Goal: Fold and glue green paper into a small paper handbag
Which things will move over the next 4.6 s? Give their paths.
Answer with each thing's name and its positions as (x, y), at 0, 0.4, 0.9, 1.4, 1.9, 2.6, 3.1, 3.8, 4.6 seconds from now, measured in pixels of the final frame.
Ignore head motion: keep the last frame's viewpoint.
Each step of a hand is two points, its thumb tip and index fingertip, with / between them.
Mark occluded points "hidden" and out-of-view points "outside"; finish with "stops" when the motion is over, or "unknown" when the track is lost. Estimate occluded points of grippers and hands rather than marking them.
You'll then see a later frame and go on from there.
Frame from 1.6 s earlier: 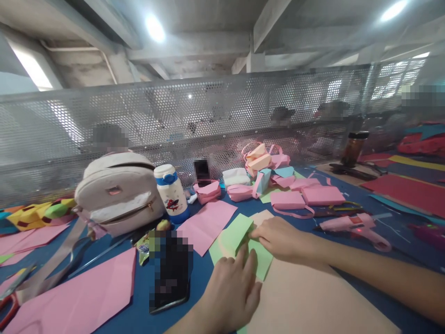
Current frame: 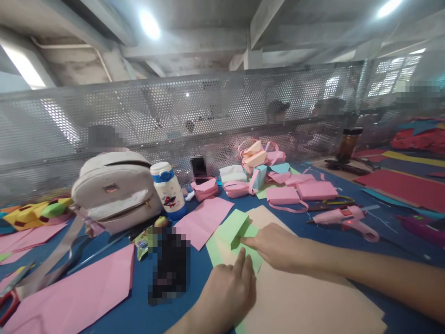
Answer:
folded green paper: (239, 236) (238, 234) (222, 238) (227, 231) (222, 236) (220, 235) (240, 238) (228, 233) (228, 244)
left hand: (248, 274)/(250, 263) (245, 281)/(253, 269) (249, 277)/(261, 265) (213, 242)/(217, 222) (224, 244)/(226, 229) (222, 240)/(218, 220) (227, 235)/(224, 221) (219, 241)/(219, 225) (227, 250)/(236, 254)
right hand: (260, 245)/(246, 246) (240, 246)/(243, 257) (227, 245)/(227, 250) (225, 244)/(237, 253) (227, 238)/(236, 245) (231, 235)/(232, 237) (235, 217)/(237, 218) (237, 238)/(236, 235) (240, 257)/(242, 253)

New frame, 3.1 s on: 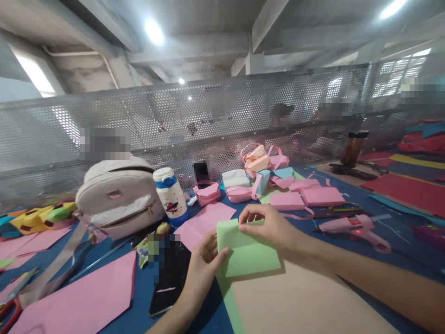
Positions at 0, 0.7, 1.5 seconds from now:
folded green paper: (245, 249) (232, 242) (233, 255)
left hand: (231, 246)/(228, 230) (222, 251)/(223, 234) (232, 262)/(240, 266)
right hand: (239, 227)/(241, 227) (241, 248)/(241, 246) (245, 269)/(247, 265)

